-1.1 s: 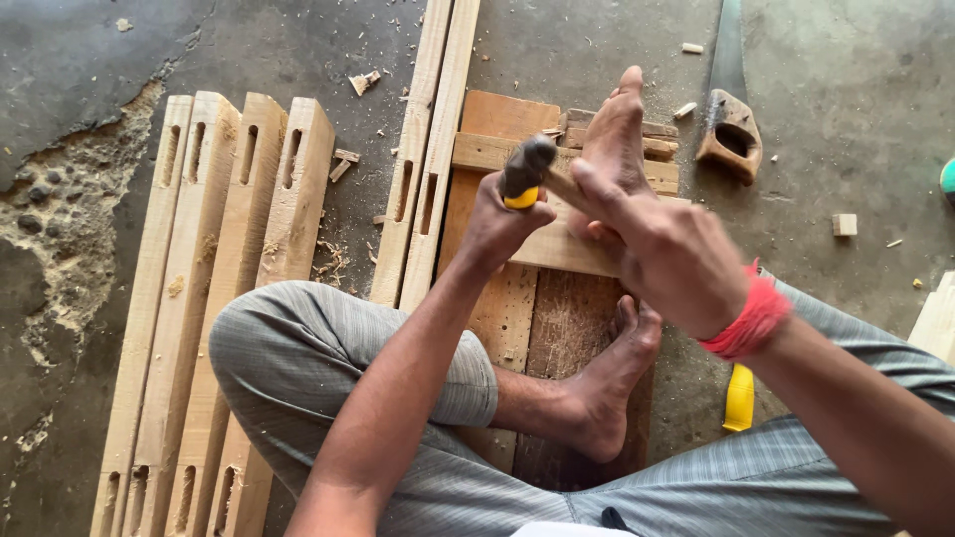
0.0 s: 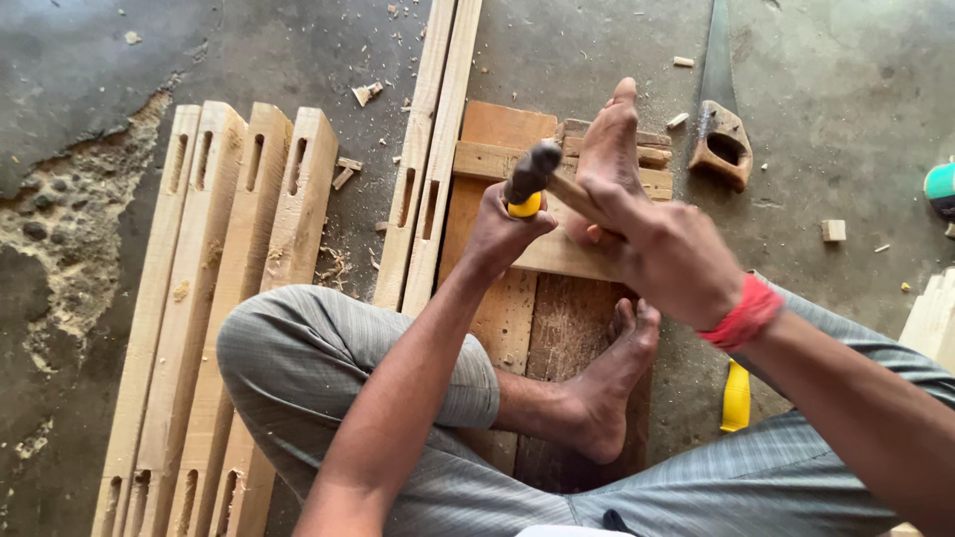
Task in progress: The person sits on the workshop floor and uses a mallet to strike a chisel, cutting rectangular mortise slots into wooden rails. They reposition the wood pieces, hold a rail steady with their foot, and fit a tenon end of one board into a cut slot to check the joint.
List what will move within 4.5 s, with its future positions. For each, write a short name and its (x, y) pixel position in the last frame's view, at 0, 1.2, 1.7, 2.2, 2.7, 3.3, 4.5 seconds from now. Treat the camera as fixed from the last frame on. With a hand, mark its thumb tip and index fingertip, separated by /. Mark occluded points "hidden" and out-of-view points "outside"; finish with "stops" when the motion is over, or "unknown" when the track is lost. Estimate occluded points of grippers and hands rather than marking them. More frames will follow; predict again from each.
wooden-handled ball-peen hammer: (558, 182) (614, 208) (726, 84) (756, 63) (733, 68) (603, 138) (619, 203)
yellow-handled chisel: (522, 206) (499, 186) (514, 180) (522, 180) (525, 181) (528, 182) (509, 177)
left hand: (555, 220)/(542, 212) (530, 199)/(525, 197) (546, 193)/(537, 193) (555, 193)/(539, 195) (556, 196)/(541, 197) (560, 196)/(547, 196) (534, 194)/(530, 185)
right hand: (600, 237)/(589, 179) (631, 272)/(644, 207) (694, 164)/(733, 91) (707, 138)/(695, 123) (682, 160)/(685, 154) (605, 199)/(620, 194) (629, 257)/(648, 248)

